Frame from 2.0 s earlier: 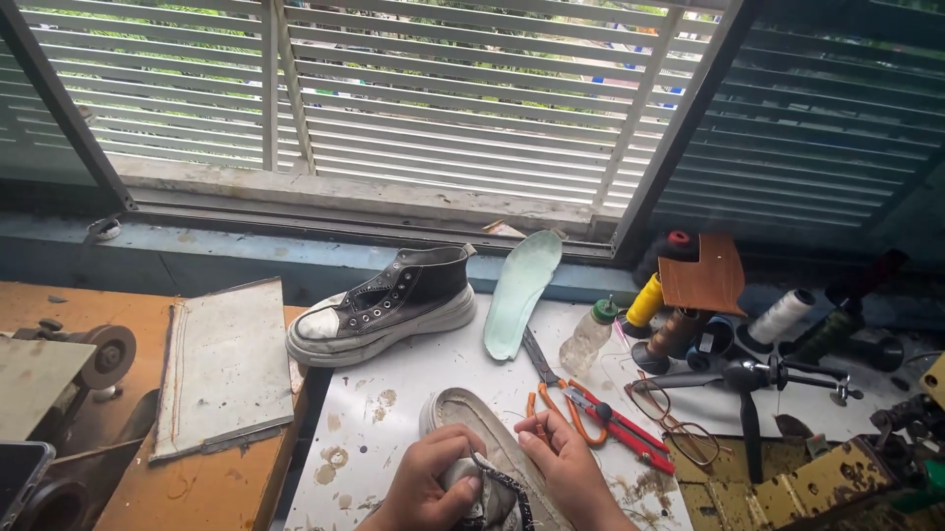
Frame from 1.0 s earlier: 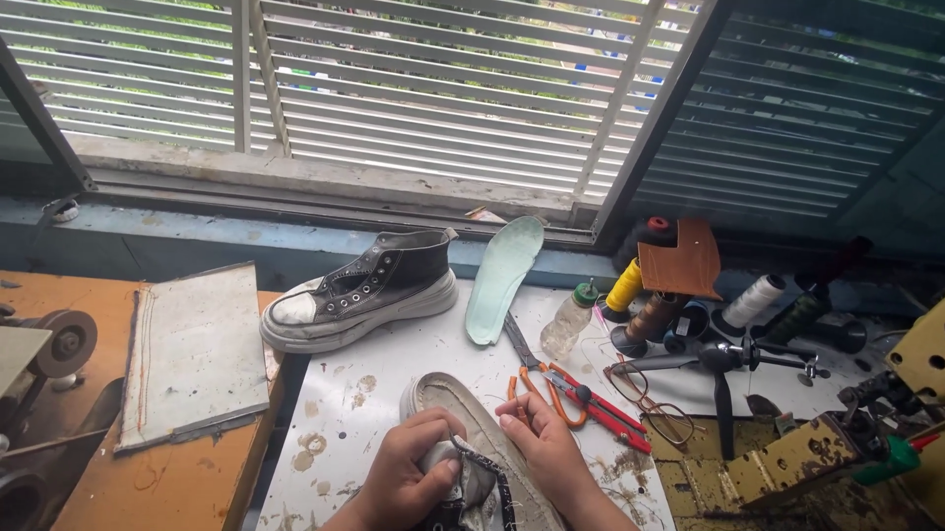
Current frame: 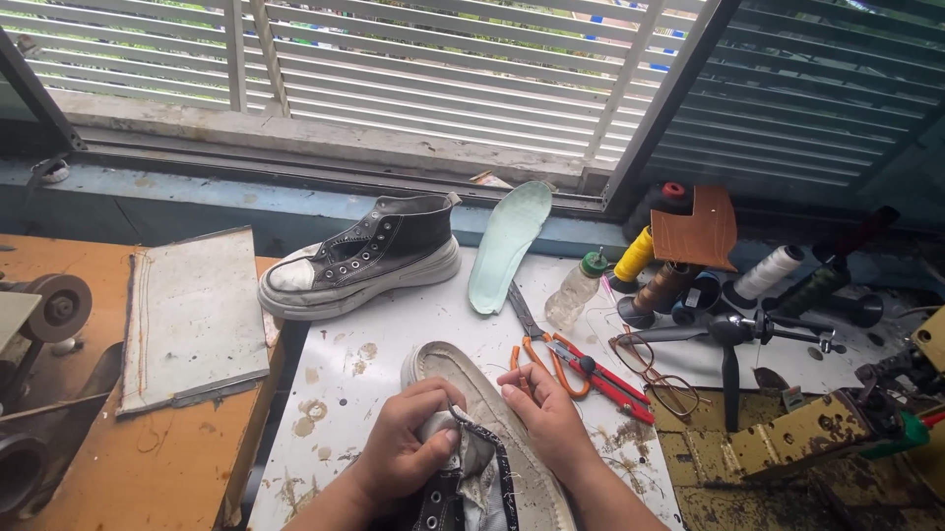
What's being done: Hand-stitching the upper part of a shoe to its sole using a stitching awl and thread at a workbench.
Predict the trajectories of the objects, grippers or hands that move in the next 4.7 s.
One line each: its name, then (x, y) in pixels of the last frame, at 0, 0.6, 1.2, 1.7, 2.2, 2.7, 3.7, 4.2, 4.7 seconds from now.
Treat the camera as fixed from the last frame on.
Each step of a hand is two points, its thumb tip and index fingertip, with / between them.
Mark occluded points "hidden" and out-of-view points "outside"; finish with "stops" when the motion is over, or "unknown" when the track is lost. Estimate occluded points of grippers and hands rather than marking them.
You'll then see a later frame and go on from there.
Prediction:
black canvas shoe upper: (467, 475) (466, 485) (464, 478) (465, 471) (462, 478) (463, 479) (463, 482) (463, 487) (461, 498)
small orange-handled stitching awl: (526, 383) (526, 386) (526, 384) (525, 385) (524, 382) (524, 383) (523, 381) (536, 387) (518, 425)
left hand: (455, 430)/(445, 434) (454, 432)/(444, 436) (454, 433)/(440, 436) (452, 433)/(438, 436) (454, 431)/(439, 436) (453, 432)/(438, 435) (460, 434)/(442, 438) (461, 433)/(449, 435) (474, 426)/(455, 428)
right hand: (504, 388)/(500, 388) (504, 390)/(501, 390) (505, 390)/(501, 390) (505, 390)/(501, 390) (505, 390)/(501, 390) (504, 390)/(500, 390) (503, 390)/(499, 389) (512, 389)/(506, 392) (492, 434)/(492, 413)

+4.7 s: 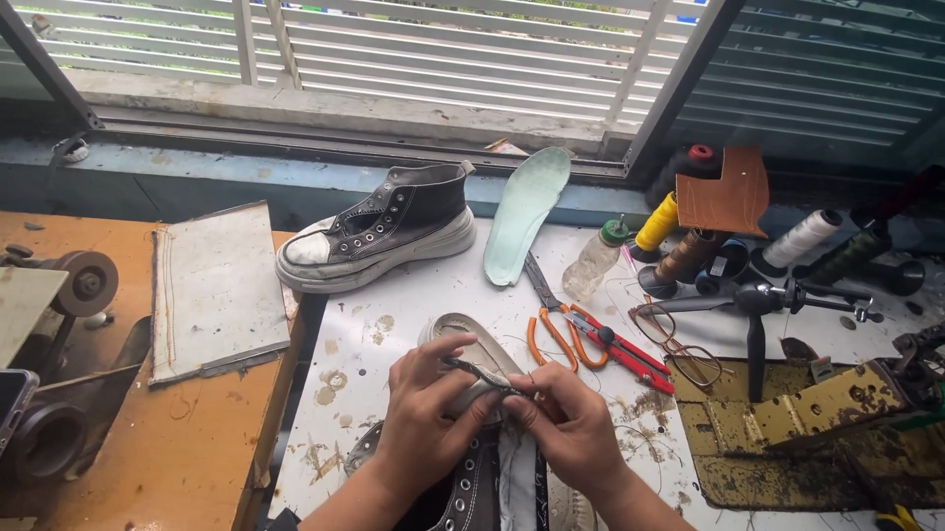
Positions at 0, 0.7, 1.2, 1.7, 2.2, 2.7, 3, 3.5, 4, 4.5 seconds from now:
small orange-handled stitching awl: (537, 397) hidden hidden hidden hidden hidden hidden hidden (515, 405) hidden
left hand: (494, 397)/(475, 399) (469, 385)/(464, 392) (479, 390)/(468, 399) (470, 389)/(472, 392) (475, 396)/(465, 406) (474, 398)/(462, 409) (468, 387)/(469, 401) (473, 395)/(470, 405) (486, 408)/(477, 410) (501, 413)/(481, 412)
right hand: (512, 405)/(511, 384) (540, 416)/(540, 395) (508, 413)/(497, 400) (511, 415)/(498, 393) (504, 416)/(500, 406) (506, 424)/(504, 410) (508, 423)/(503, 408) (505, 425)/(495, 405) (503, 419)/(503, 399) (508, 416)/(505, 399)

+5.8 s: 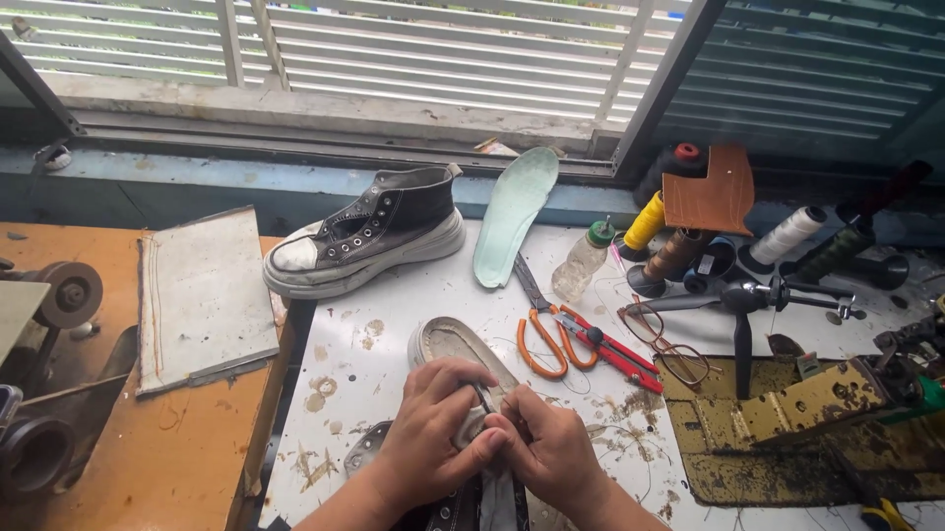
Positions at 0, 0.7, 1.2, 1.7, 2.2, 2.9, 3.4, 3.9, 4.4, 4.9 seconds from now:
black canvas shoe upper: (475, 487) (472, 483) (473, 487) (471, 492) (450, 503) (450, 484) (454, 470) (458, 482) stops
small orange-handled stitching awl: (505, 407) (509, 407) (511, 405) (504, 404) hidden hidden hidden (490, 424) stops
left hand: (501, 429)/(472, 423) (502, 431)/(472, 425) (502, 431)/(475, 424) (501, 436)/(484, 415) (478, 426)/(473, 415) (466, 402)/(455, 400) (460, 399)/(455, 405) (468, 408)/(459, 409) (466, 410)/(455, 409) (469, 418)/(452, 414)
right hand: (495, 420)/(514, 431) (495, 421)/(513, 435) (493, 420)/(513, 434) (492, 419)/(511, 436) (500, 425)/(510, 428) (496, 431)/(486, 402) (496, 430)/(488, 405) (495, 437)/(496, 428) (497, 432)/(504, 428) (498, 443)/(501, 426)

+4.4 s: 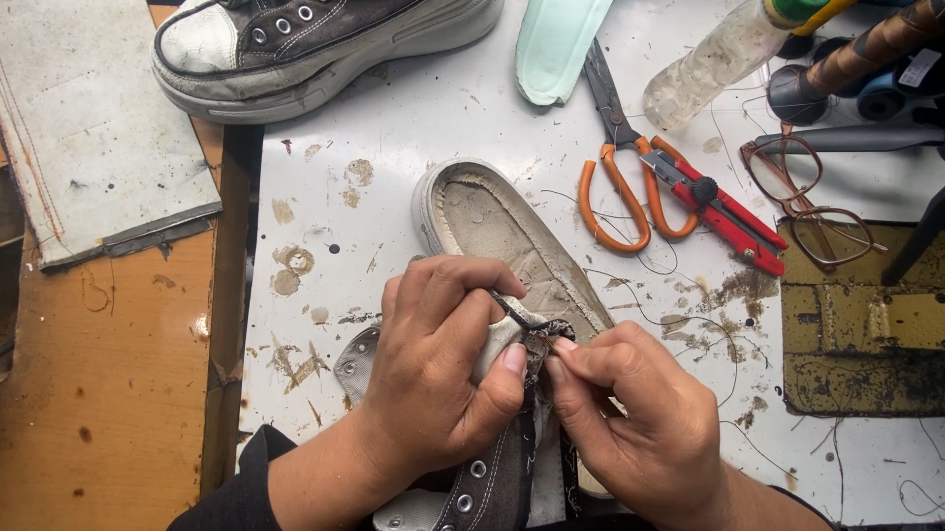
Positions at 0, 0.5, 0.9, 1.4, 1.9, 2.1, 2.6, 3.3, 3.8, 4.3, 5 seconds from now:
black canvas shoe upper: (499, 454) (498, 459) (502, 465) (506, 471) (502, 476) (503, 477) (484, 447) (487, 461) (489, 460) (524, 484) (504, 437)
small orange-handled stitching awl: (549, 358) (548, 361) (545, 363) (541, 361) (541, 367) (541, 363) hidden hidden hidden hidden (588, 304)
left hand: (511, 350)/(492, 339) (515, 357)/(486, 345) (509, 367)/(477, 364) (511, 373)/(471, 377) (513, 380)/(473, 382) (517, 378)/(472, 379) (487, 342)/(445, 354) (503, 356)/(470, 360) (513, 360)/(474, 362) (576, 405)/(545, 391) (546, 334)/(532, 324)
right hand: (555, 367)/(567, 365) (556, 383)/(562, 361) (559, 379)/(557, 372) (554, 383)/(554, 373) (548, 388)/(555, 374) (557, 375)/(558, 370) (554, 361)/(530, 326) (556, 364)/(552, 346) (555, 363)/(551, 338) (724, 274)/(760, 266) (573, 327)/(588, 328)

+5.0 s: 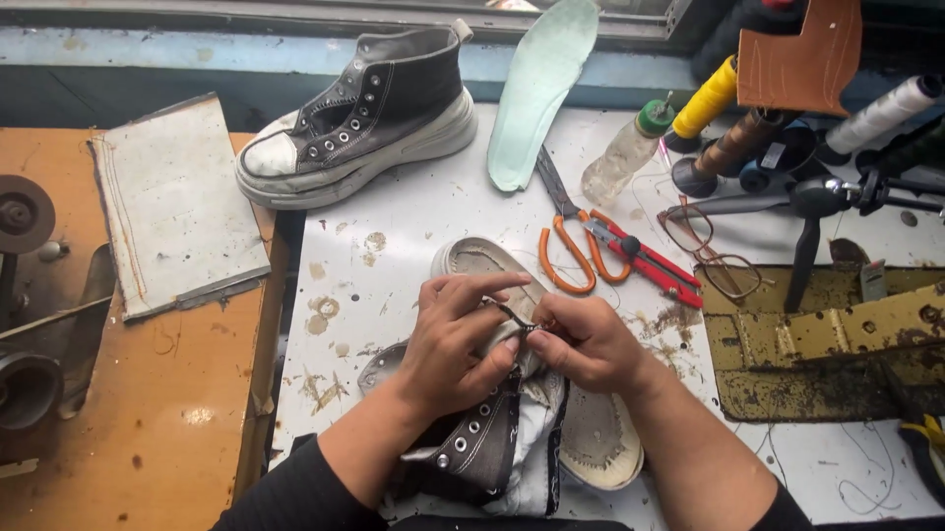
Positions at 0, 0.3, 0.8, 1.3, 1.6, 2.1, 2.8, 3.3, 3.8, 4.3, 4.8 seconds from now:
black canvas shoe upper: (487, 425) (495, 424) (518, 421) (508, 412) (499, 417) (495, 414) (499, 419) (499, 420) (504, 425) (524, 439) (508, 432)
small orange-handled stitching awl: (543, 323) (557, 338) (578, 366) (564, 347) (518, 370) (514, 368) (518, 374) (516, 368) (517, 372) (604, 295) (563, 405)
left hand: (512, 340)/(503, 336) (512, 353)/(513, 360) (510, 385)/(506, 391) (495, 359)/(483, 367) (482, 355)/(472, 356) (479, 355)/(466, 361) (483, 362)/(469, 363) (484, 363)/(471, 364) (492, 375)/(477, 370) (537, 403)/(521, 392) (518, 398)/(507, 401)
right hand: (533, 339)/(546, 343) (544, 353)/(553, 364) (553, 382)/(570, 397) (573, 365)/(548, 357) (539, 394)/(527, 362) (531, 391)/(523, 358) (537, 393)/(528, 366) (527, 398)/(524, 368) (527, 396)/(522, 373) (595, 334)/(608, 317) (535, 410)/(561, 418)

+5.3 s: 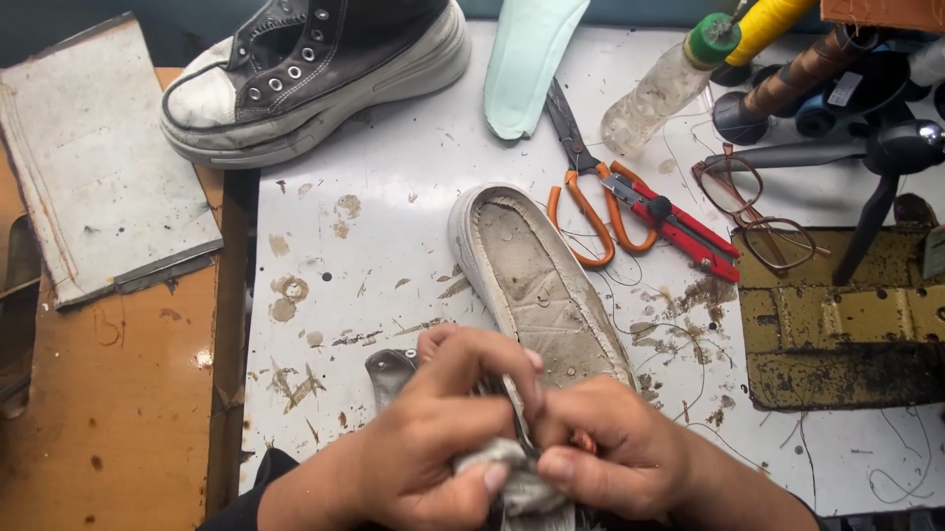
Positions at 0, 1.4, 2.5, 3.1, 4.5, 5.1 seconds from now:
black canvas shoe upper: (502, 475) (497, 454) (512, 474) (515, 482) (505, 463) (507, 461)
small orange-handled stitching awl: (583, 440) (525, 395) (573, 391) (589, 408) (517, 412) (522, 407)
left hand: (500, 464)/(507, 450) (467, 398)/(452, 393) (506, 408)/(490, 401) (491, 458)/(511, 462) (478, 428)/(461, 412) (483, 427)/(466, 409)
right hand: (556, 466)/(569, 465) (559, 414)/(533, 396) (536, 413)/(562, 404) (559, 447)/(576, 459) (549, 427)/(533, 408) (534, 431)/(529, 411)

